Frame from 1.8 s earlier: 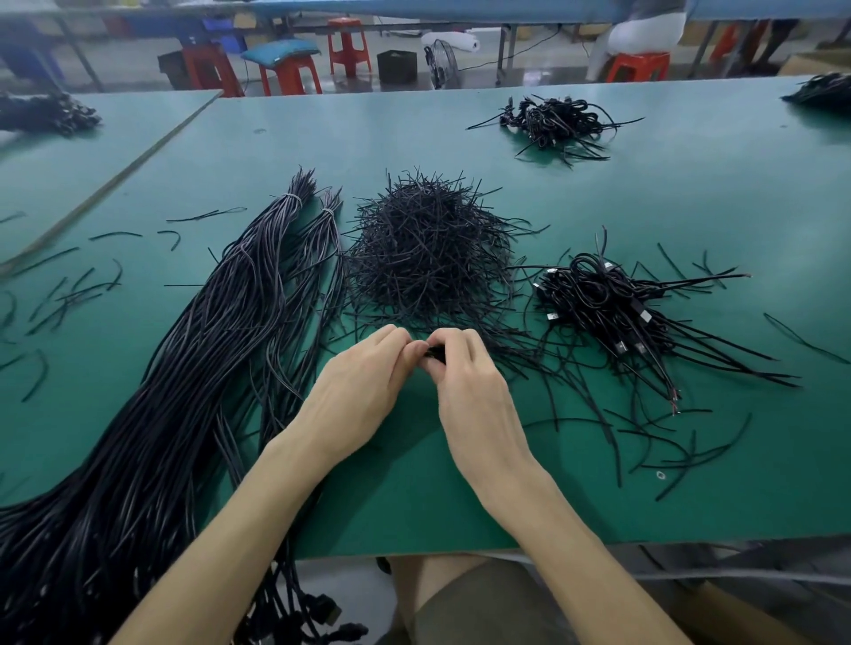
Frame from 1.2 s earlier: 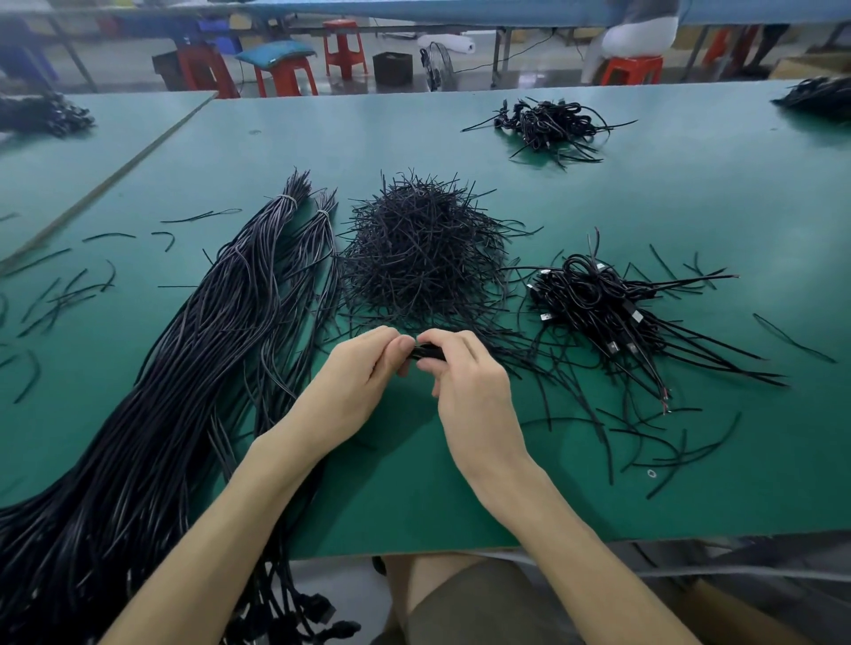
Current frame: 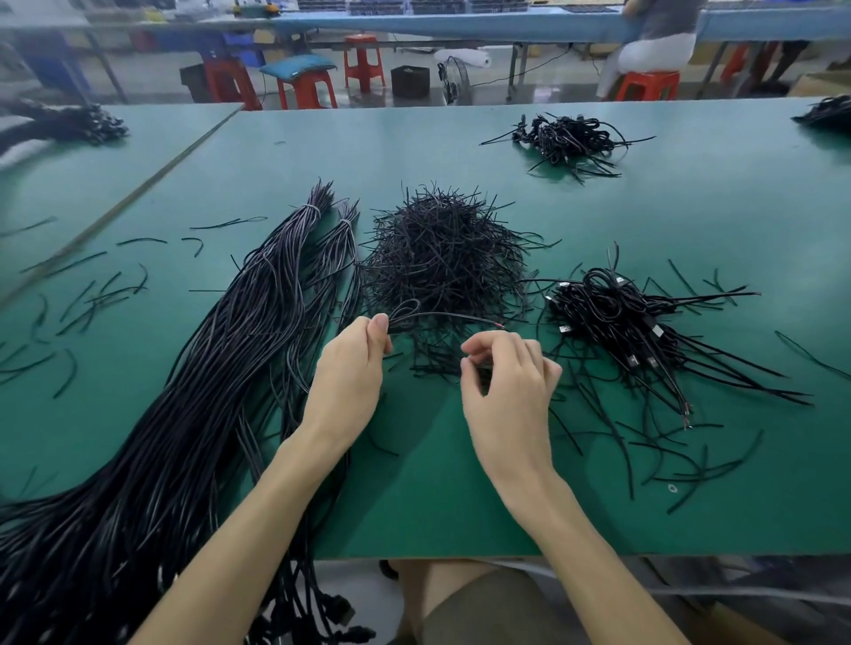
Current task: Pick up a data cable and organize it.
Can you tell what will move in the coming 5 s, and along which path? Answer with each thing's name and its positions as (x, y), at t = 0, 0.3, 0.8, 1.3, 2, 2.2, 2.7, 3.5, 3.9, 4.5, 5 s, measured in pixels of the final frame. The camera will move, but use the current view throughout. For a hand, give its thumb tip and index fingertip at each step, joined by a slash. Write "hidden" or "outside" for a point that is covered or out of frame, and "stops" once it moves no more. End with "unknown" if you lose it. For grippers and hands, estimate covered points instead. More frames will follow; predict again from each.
black USB data cable: (406, 315) (417, 323) (447, 339) (439, 333) (452, 364) (443, 354) (434, 355) (442, 350) (433, 350) (426, 357) (436, 346)
black twist tie: hidden (450, 354) (434, 360) (427, 354) hidden hidden hidden hidden hidden hidden hidden
left hand: (378, 315)/(386, 356) (391, 318)/(398, 362) (428, 335)/(421, 379) (415, 320)/(419, 367) (427, 338)/(459, 373) (420, 333)/(440, 379) (411, 340)/(395, 383) (425, 353)/(442, 348) (425, 350)/(438, 335) (432, 346)/(425, 340) (423, 364)/(437, 341)
right hand: (468, 361)/(467, 350) (448, 358)/(457, 349) (439, 365)/(450, 362) (431, 364)/(438, 342) (420, 373)/(421, 346) (422, 369)/(424, 352) (425, 370)/(414, 379) (433, 366)/(430, 394) stops

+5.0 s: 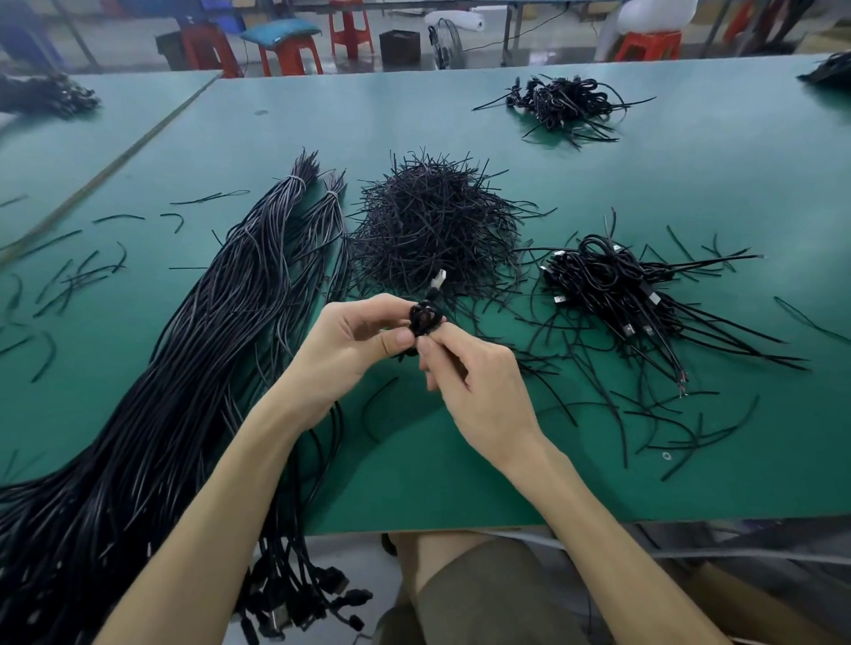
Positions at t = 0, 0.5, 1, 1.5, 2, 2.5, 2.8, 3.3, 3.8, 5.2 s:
black USB data cable: (425, 317) (414, 316) (407, 333) (418, 327) (413, 339) (423, 327) (426, 318) (413, 340) (420, 332) (421, 335)
left hand: (412, 336)/(427, 312) (410, 330)/(425, 316) (399, 293)/(413, 325) (411, 325)/(434, 321) (409, 340)/(414, 348) (416, 333)/(413, 315) (421, 351)/(437, 319) (416, 352)/(430, 340) (402, 334)/(409, 352) (410, 346)/(431, 346)

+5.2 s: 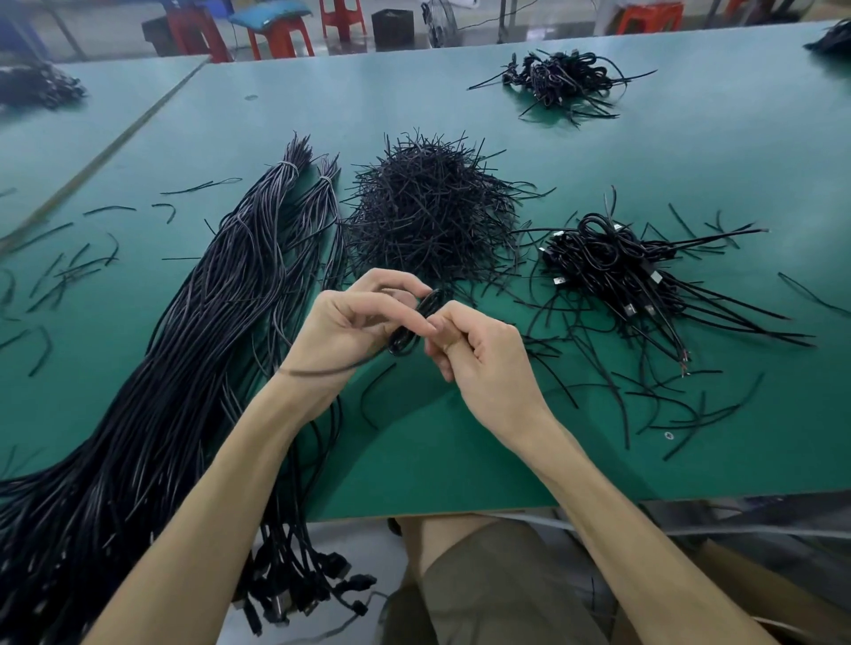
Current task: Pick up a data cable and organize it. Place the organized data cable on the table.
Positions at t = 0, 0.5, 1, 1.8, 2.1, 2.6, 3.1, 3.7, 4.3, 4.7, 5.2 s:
black USB data cable: (419, 319) (404, 291) (489, 215) (622, 240) (622, 240) (622, 240) (622, 240) hidden hidden hidden hidden
black USB data cable: hidden hidden hidden hidden hidden (296, 355) (429, 411) (418, 285) (452, 316) (411, 250) (432, 314)
left hand: (408, 332)/(429, 331) (407, 304)/(416, 292) (494, 194)/(486, 202) (524, 211)/(512, 221) (305, 278)/(275, 285) (271, 313)/(268, 316) (456, 353)/(449, 375) (419, 290)/(434, 316) (450, 325)/(431, 367) (384, 244)/(391, 289) (429, 315)/(404, 331)
right hand: (434, 314)/(435, 354) (426, 309)/(427, 349) (417, 315)/(427, 353) (431, 329)/(433, 361) (435, 306)/(432, 348) (432, 310)/(429, 349) (450, 284)/(416, 307) (519, 282)/(507, 273) (523, 271)/(507, 310) (503, 284)/(502, 288) (445, 319)/(438, 292)

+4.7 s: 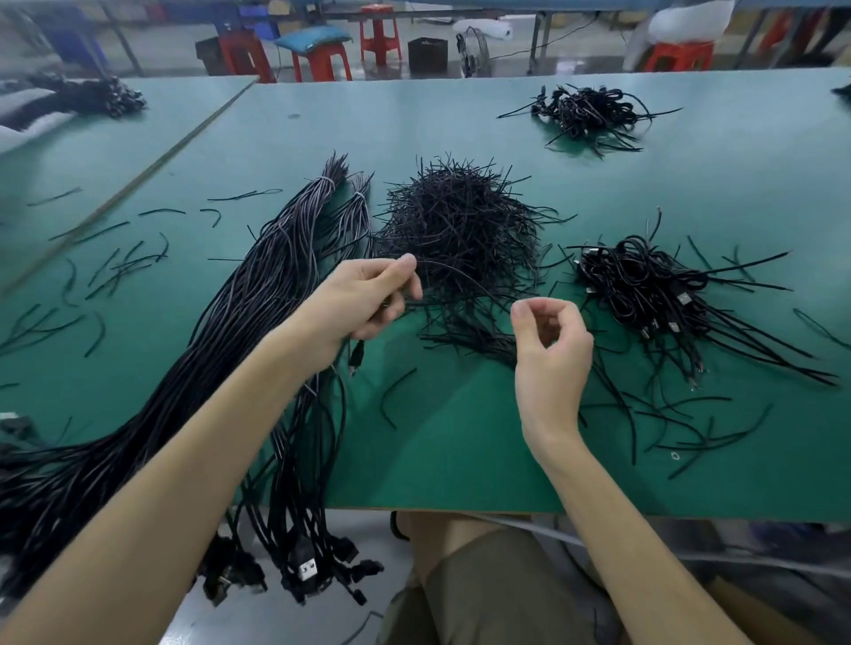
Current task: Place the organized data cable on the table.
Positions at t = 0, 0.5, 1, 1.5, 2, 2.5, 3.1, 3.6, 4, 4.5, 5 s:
black USB data cable: (439, 265) (454, 325) (444, 298) (423, 291) (438, 323) (425, 304) (411, 284) (439, 334) (426, 310) (439, 341) (431, 327)
left hand: (415, 258)/(418, 299) (452, 326)/(427, 340) (429, 278)/(430, 288) (393, 250)/(415, 255) (451, 332)/(430, 368) (416, 318)/(440, 293) (399, 231)/(424, 251) (438, 349)/(425, 371) (413, 274)/(453, 273) (450, 354)/(410, 391) (424, 340)/(432, 353)
right hand: (522, 301)/(521, 305) (467, 330)/(462, 305) (479, 319)/(469, 320) (463, 326)/(455, 325) (444, 342)/(445, 369) (465, 313)/(453, 347) (445, 320)/(473, 370) (466, 308)/(481, 370) (459, 319)/(470, 369) (469, 317)/(481, 369) (479, 317)/(458, 349)

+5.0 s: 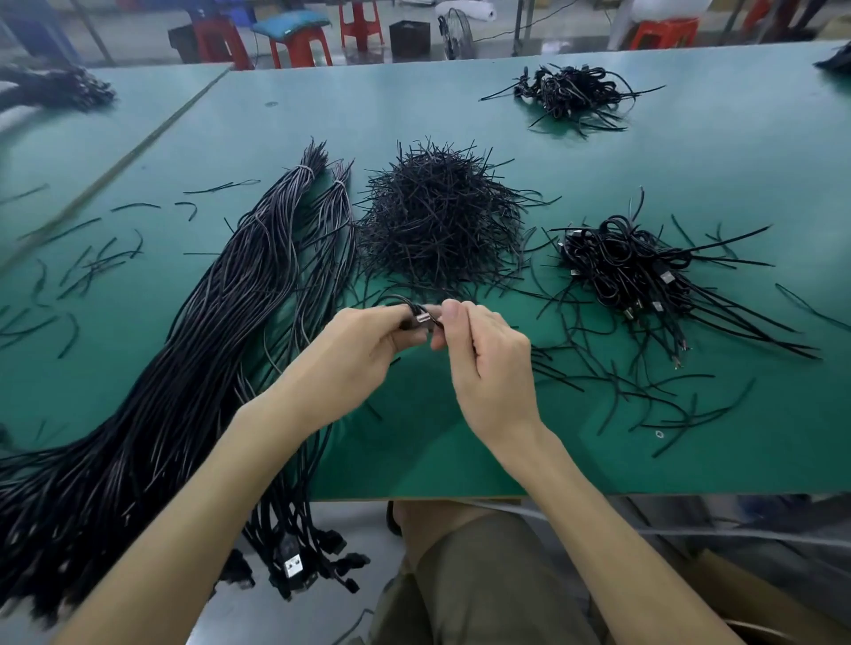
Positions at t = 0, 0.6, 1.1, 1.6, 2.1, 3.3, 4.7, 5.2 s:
black USB data cable: (412, 315) (390, 294) (396, 306) (410, 311) (397, 318) (388, 326) (413, 296) (435, 292)
left hand: (406, 328)/(414, 342) (384, 261)/(411, 277) (405, 299)/(432, 326) (420, 317)/(431, 338) (390, 314)/(404, 336) (402, 338)/(394, 311) (393, 236)/(400, 264) (431, 272)/(427, 279)
right hand: (459, 303)/(440, 337) (414, 321)/(425, 330) (407, 340)/(405, 294) (415, 335)/(418, 298) (395, 342)/(411, 303) (405, 344)/(410, 317) (424, 320)/(437, 342) (436, 313)/(444, 335)

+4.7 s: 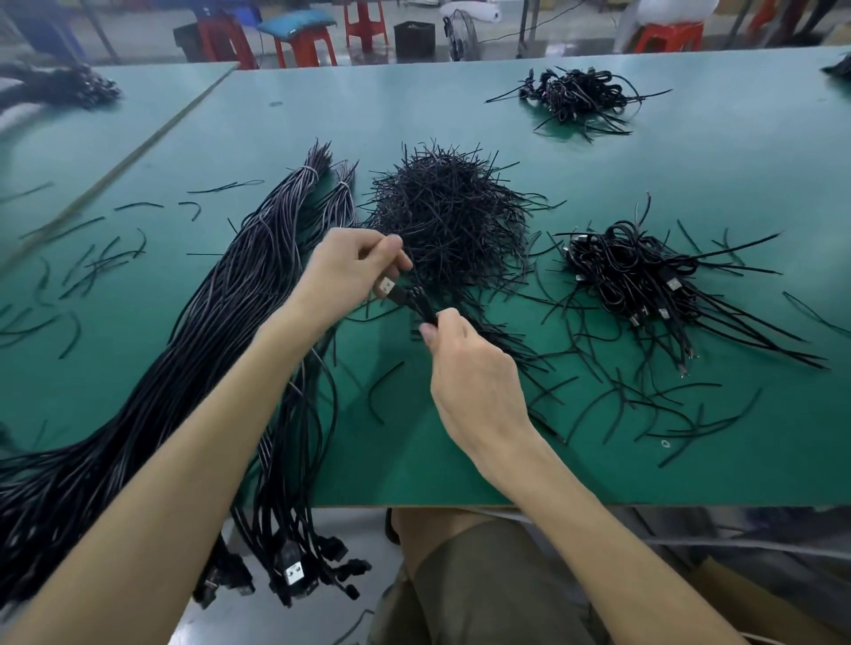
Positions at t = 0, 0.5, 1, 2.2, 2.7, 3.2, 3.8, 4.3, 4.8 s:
black USB data cable: (418, 301) (440, 297) (465, 288) (435, 302) (435, 308) (429, 322) (444, 308) (441, 301) (448, 290)
left hand: (398, 239)/(405, 268) (436, 276)/(431, 283) (409, 266)/(407, 270) (431, 322)/(463, 302) (436, 326)/(467, 309) (449, 342)/(469, 320) (446, 327)/(446, 323) (429, 310)/(420, 327) (445, 320)/(440, 344)
right hand: (429, 325)/(441, 348) (441, 318)/(449, 341) (463, 303)/(454, 331) (432, 316)/(411, 343) (444, 307)/(423, 354) (446, 318)/(405, 320) (460, 304)/(457, 354) (457, 289)/(449, 346) (460, 293)/(445, 319)

